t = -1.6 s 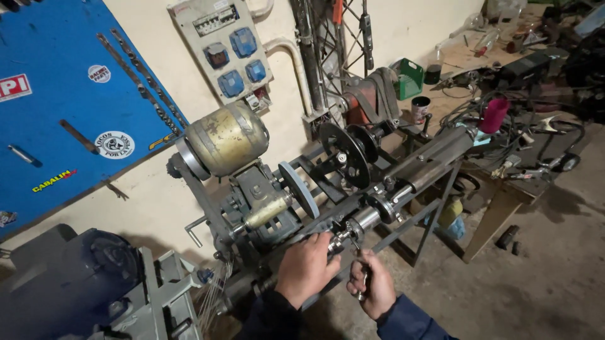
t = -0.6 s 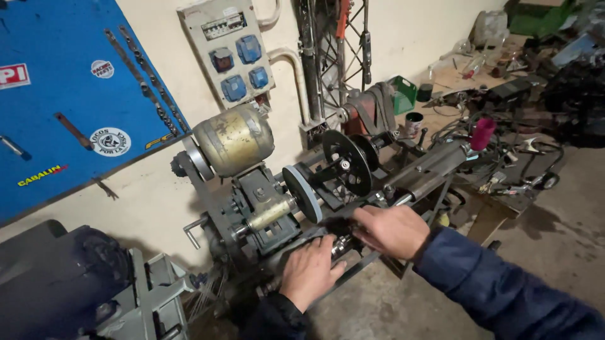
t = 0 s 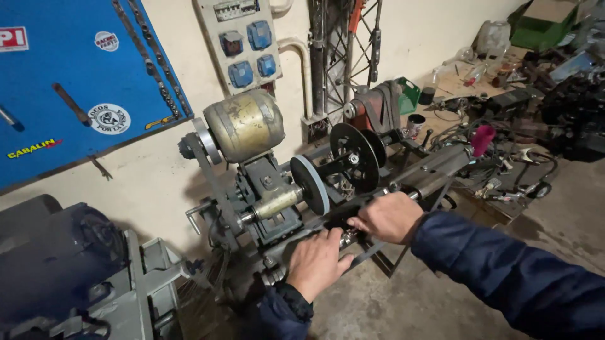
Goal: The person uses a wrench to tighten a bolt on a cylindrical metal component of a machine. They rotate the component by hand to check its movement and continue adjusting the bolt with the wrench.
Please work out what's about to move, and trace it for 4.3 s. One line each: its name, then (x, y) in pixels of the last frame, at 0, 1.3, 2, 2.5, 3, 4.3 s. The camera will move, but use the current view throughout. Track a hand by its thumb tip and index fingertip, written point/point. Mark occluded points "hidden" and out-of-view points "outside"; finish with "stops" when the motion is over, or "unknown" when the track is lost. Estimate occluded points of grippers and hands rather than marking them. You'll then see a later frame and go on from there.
right hand: (354, 224)/(373, 224) (358, 231)/(361, 219) (356, 227)/(364, 221) stops

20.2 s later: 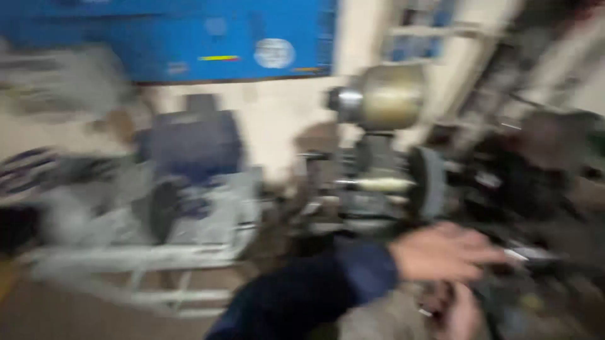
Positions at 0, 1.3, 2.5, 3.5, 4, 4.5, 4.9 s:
small metal wrench: hidden (572, 279) (472, 306) (565, 318) (463, 305) (473, 308) (473, 304)
cylindrical steel chuck with shaft: (527, 254) (522, 272) (529, 274) stops
left hand: (459, 276)/(471, 273) (440, 286)/(450, 250) (441, 288)/(452, 250) (441, 290)/(451, 251) (443, 290)/(456, 252) stops
right hand: (444, 283)/(440, 303) (570, 287)/(584, 263) (489, 297)/(475, 300) (551, 314)/(558, 310) (484, 293)/(468, 281) (495, 298)/(482, 299) (492, 296)/(478, 295)

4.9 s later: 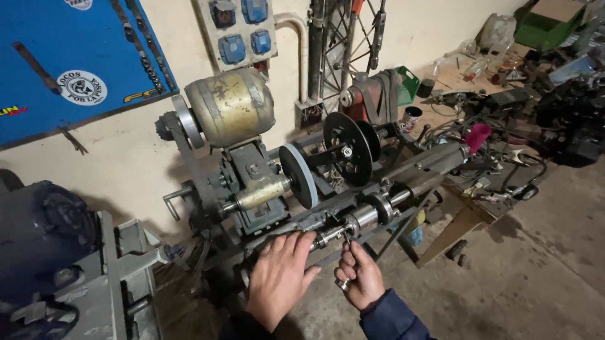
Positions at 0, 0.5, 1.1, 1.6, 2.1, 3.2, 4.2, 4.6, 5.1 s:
small metal wrench: (348, 259) (361, 248) (358, 262) (355, 261) (384, 286) (390, 286) (403, 265) (428, 217) (421, 227)
cylindrical steel chuck with shaft: (364, 218) (364, 218) (364, 218) (364, 218) (364, 218) (364, 218) (364, 219) (386, 213) (376, 221)
left hand: (318, 271)/(310, 234) (318, 274)/(310, 235) (319, 271)/(311, 234) (321, 273)/(313, 236) (326, 276)/(319, 226) (401, 287)/(392, 276) (409, 255)/(404, 252) (429, 221)/(418, 197) (422, 223)/(419, 226)
right hand: (356, 243)/(348, 249) (360, 245)/(358, 232) (362, 248)/(351, 253) (360, 243)/(356, 256) (388, 266)/(381, 273) (431, 203)/(411, 179) (419, 209)/(404, 191) (426, 211)/(412, 195) (422, 219)/(406, 201)

